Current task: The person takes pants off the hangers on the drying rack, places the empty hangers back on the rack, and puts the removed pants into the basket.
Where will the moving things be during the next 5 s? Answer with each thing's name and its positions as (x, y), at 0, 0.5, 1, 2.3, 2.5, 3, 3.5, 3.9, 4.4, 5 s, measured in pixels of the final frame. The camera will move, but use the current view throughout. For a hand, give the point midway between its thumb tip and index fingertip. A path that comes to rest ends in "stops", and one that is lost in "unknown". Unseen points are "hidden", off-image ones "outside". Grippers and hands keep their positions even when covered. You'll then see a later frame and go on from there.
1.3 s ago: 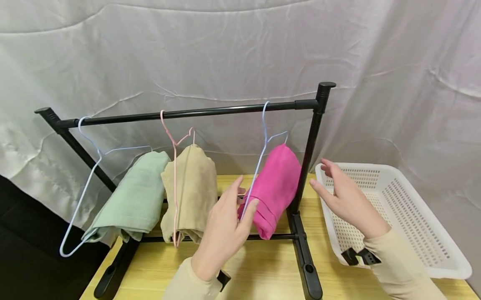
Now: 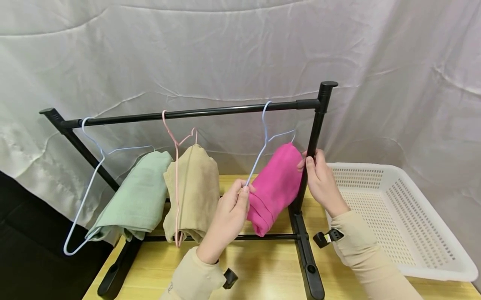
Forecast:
light blue wire hanger: (267, 142) (266, 142) (265, 143) (256, 137) (254, 137) (247, 141) (242, 155) (240, 163) (242, 166) (243, 167)
folded magenta pants: (275, 188) (274, 189) (274, 188) (269, 184) (268, 184) (264, 189) (260, 201) (256, 209) (256, 213) (256, 215)
left hand: (253, 189) (249, 189) (248, 189) (239, 189) (238, 191) (229, 200) (225, 213) (224, 221) (225, 225) (226, 228)
right hand: (307, 155) (306, 157) (306, 158) (306, 158) (306, 159) (306, 158) (306, 159) (306, 159) (314, 188) (280, 223)

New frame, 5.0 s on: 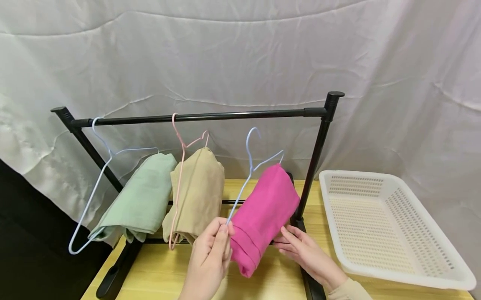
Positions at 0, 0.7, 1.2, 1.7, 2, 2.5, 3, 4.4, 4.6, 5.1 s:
light blue wire hanger: (252, 170) (252, 174) (246, 174) (244, 174) (243, 174) (244, 175) (242, 175) (239, 178) (237, 178) (233, 179)
folded magenta pants: (264, 217) (266, 221) (267, 220) (266, 220) (267, 220) (271, 219) (272, 219) (283, 220) (286, 219) (291, 219)
left hand: (233, 230) (233, 233) (230, 233) (229, 233) (228, 233) (230, 233) (229, 232) (227, 230) (225, 229) (222, 230)
right hand: (283, 227) (275, 221) (280, 212) (280, 209) (278, 207) (278, 203) (276, 202) (287, 204) (290, 204) (298, 202)

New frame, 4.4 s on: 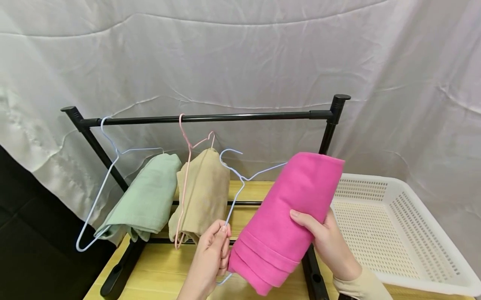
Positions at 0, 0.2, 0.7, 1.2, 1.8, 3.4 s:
light blue wire hanger: (243, 179) (242, 179) (238, 180) (236, 180) (239, 180) (226, 183)
folded magenta pants: (288, 221) (291, 221) (296, 220) (303, 220) (319, 220) (344, 227)
left hand: (231, 230) (230, 230) (226, 231) (225, 231) (225, 233) (219, 234)
right hand: (292, 205) (295, 205) (303, 203) (312, 211) (328, 219) (350, 226)

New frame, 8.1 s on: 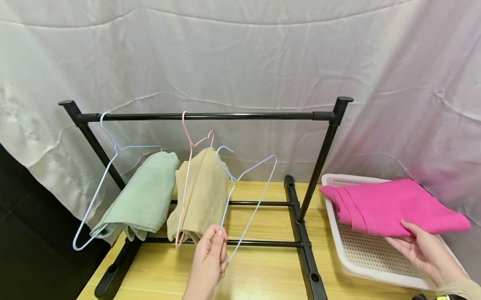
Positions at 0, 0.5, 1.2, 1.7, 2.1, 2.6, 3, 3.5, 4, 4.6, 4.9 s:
light blue wire hanger: (234, 180) (235, 181) (242, 181) (244, 181) (246, 182) (247, 183) (243, 180) (243, 171) (250, 162) (254, 148) (264, 140)
folded magenta pants: hidden (394, 213) (386, 218) (382, 223) (380, 225) (380, 222) (387, 222) (401, 221) stops
left hand: (227, 235) (228, 234) (232, 235) (233, 236) (236, 237) (237, 237) (236, 235) (238, 226) (244, 218) (251, 202) (259, 193)

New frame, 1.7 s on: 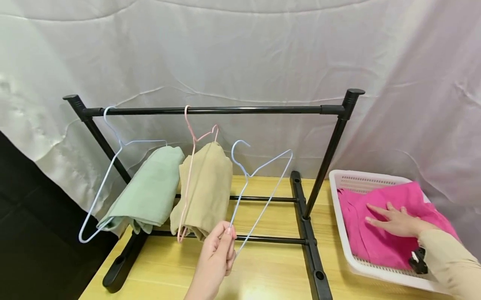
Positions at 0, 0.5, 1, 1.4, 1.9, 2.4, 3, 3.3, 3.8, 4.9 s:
light blue wire hanger: (248, 177) (251, 178) (252, 179) (248, 176) (248, 167) (254, 158) (258, 144) (269, 135) (274, 132) (288, 142)
folded magenta pants: (392, 223) (389, 226) (390, 222) (398, 223) (414, 224) stops
left hand: (236, 233) (239, 234) (240, 234) (239, 232) (241, 223) (247, 215) (254, 200) (263, 190) (269, 181) (289, 196)
right hand: (368, 211) (371, 217) (380, 221) unknown

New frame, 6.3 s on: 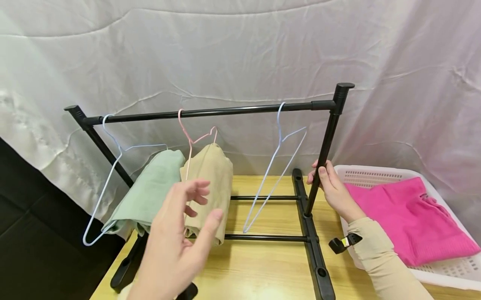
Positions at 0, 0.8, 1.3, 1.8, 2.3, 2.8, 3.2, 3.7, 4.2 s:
pink wire hanger: (192, 143) (192, 143) (190, 144) (189, 137) (191, 140) (207, 164) (218, 176) (229, 185) (228, 183)
folded beige pants: (209, 192) (209, 192) (205, 193) (206, 187) (211, 194) (219, 219) (228, 231) (241, 239) (246, 238)
left hand: (218, 196) (192, 178) (190, 179) (186, 174) (187, 183) (199, 206) (210, 220) (220, 231) (221, 230)

